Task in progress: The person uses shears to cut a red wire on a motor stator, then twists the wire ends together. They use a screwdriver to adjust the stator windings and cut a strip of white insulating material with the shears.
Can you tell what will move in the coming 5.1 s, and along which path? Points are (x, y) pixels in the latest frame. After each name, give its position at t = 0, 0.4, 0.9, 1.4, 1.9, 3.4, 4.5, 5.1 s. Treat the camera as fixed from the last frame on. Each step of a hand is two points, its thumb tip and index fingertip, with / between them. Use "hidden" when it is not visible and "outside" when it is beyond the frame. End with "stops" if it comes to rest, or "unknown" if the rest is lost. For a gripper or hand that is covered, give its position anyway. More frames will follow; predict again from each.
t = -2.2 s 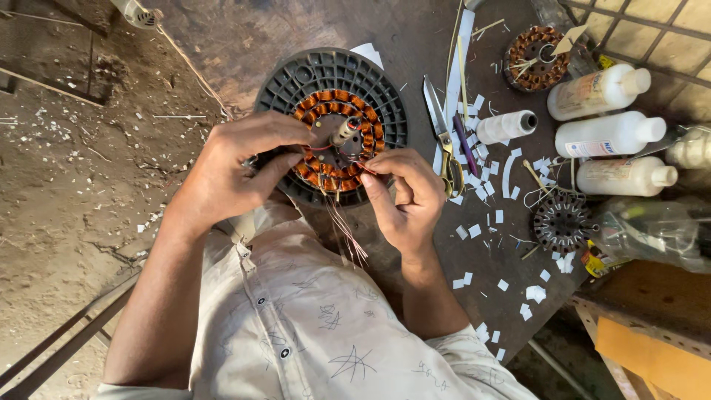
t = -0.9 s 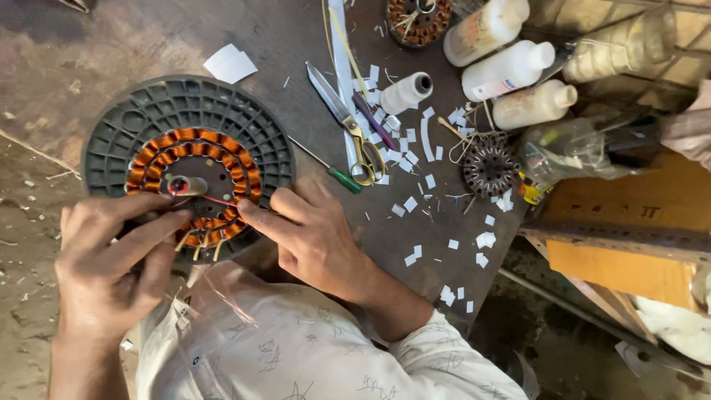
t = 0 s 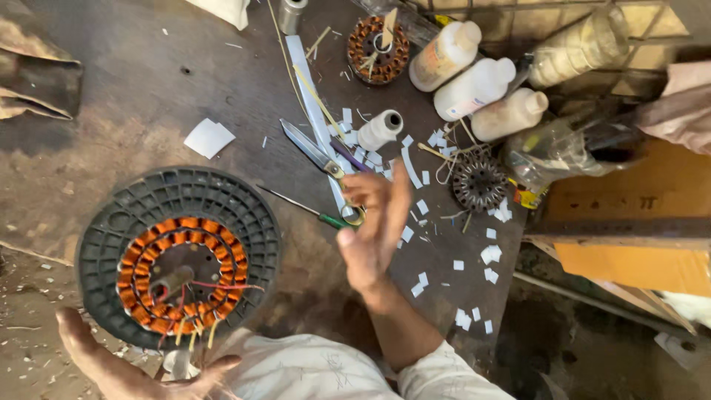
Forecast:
copper-wound stator on black spool stand: (181, 270) (164, 259) (151, 238) (156, 228) (171, 216) (108, 171) stops
brass-handled shears: (333, 170) (333, 170) (319, 162) (325, 181) (323, 178) stops
green-handled screwdriver: (319, 216) (319, 216) (319, 216) (319, 216) (319, 216) (319, 216) (268, 205) (253, 198)
long pale yellow insulating sleeve: (318, 100) (318, 100) (318, 100) (318, 100) (318, 100) (320, 96) (216, 256) (219, 249)
left hand: (196, 325)/(78, 308) (183, 300)/(52, 269) (211, 298)/(72, 264) (215, 295)/(72, 258) (226, 289)/(84, 249) (226, 302)/(99, 284) (214, 301)/(217, 293) (219, 285)/(212, 267)
right hand: (345, 232)/(394, 165) (248, 246)/(235, 181) (317, 180)/(319, 164) (334, 204)/(338, 190) (325, 202)/(329, 188) (328, 121)/(333, 111) (266, 242)/(262, 228) (306, 3)/outside

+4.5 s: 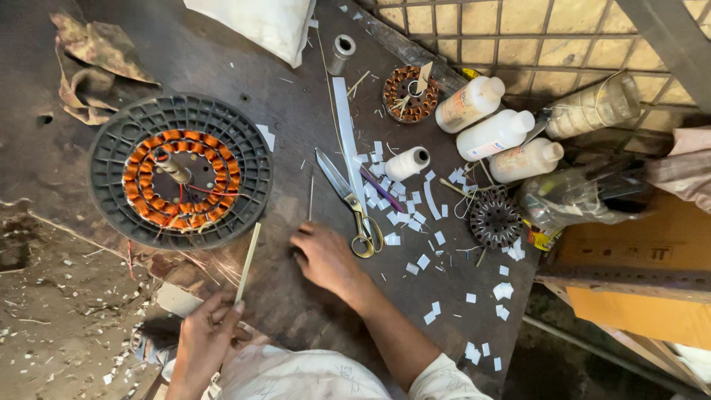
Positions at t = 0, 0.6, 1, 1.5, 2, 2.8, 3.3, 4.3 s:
brass-handled shears: (352, 203) (352, 203) (352, 203) (339, 184) (373, 224) (305, 308) (305, 311) (357, 266)
long pale yellow insulating sleeve: (248, 264) (251, 259) (258, 233) (254, 244) (242, 239) (270, 244) stops
short thin cream sleeve: (358, 83) (349, 78) (303, 240) (255, 297) (248, 261) (281, 290) (281, 294) (254, 240)
left hand: (241, 308)/(243, 301) (246, 293)/(241, 275) (247, 280)/(240, 264) (252, 304)/(248, 287) (250, 272)/(256, 263) (275, 301)/(286, 302) (273, 304)/(284, 308) (255, 253)/(258, 241)
right hand: (296, 256)/(294, 243) (355, 52)/(368, 35) (310, 225)/(311, 211) (336, 211)/(339, 197) (375, 242)/(381, 240) (333, 345)/(338, 331) (329, 343)/(334, 336) (382, 304)/(370, 301)

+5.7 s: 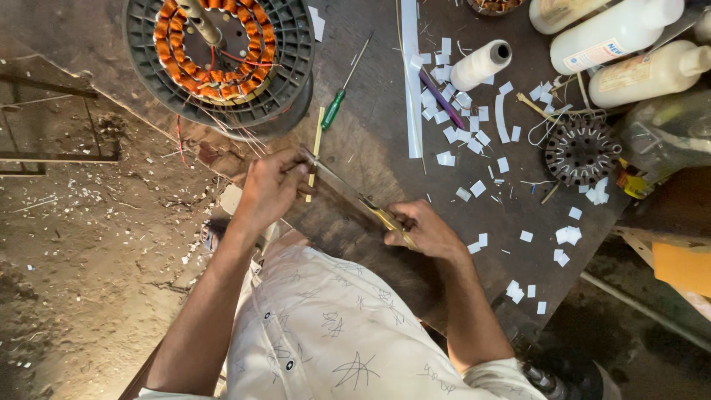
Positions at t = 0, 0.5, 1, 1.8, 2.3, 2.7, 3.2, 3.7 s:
brass-handled shears: (372, 208) (362, 207) (378, 201) (387, 221) (365, 214) (363, 214) (372, 211) (407, 167)
long pale yellow insulating sleeve: (315, 150) (315, 150) (315, 150) (310, 142) (336, 161) (361, 168) (368, 136) (368, 136)
short thin cream sleeve: (310, 163) (326, 178) (328, 172) hidden hidden hidden hidden hidden
left hand: (306, 167)/(313, 163) (318, 184)/(325, 182) (328, 178)/(328, 173) (294, 185)/(287, 181) (309, 204)/(314, 202) (324, 207)/(330, 201) (338, 199)/(343, 194) (340, 200)/(344, 192)
right hand: (384, 243)/(395, 232) (373, 246)/(382, 228) (380, 235)/(395, 235) (402, 252)/(414, 243) (383, 247)/(399, 238) (387, 248)/(395, 238) (384, 246)/(391, 244) (419, 209)/(424, 190)

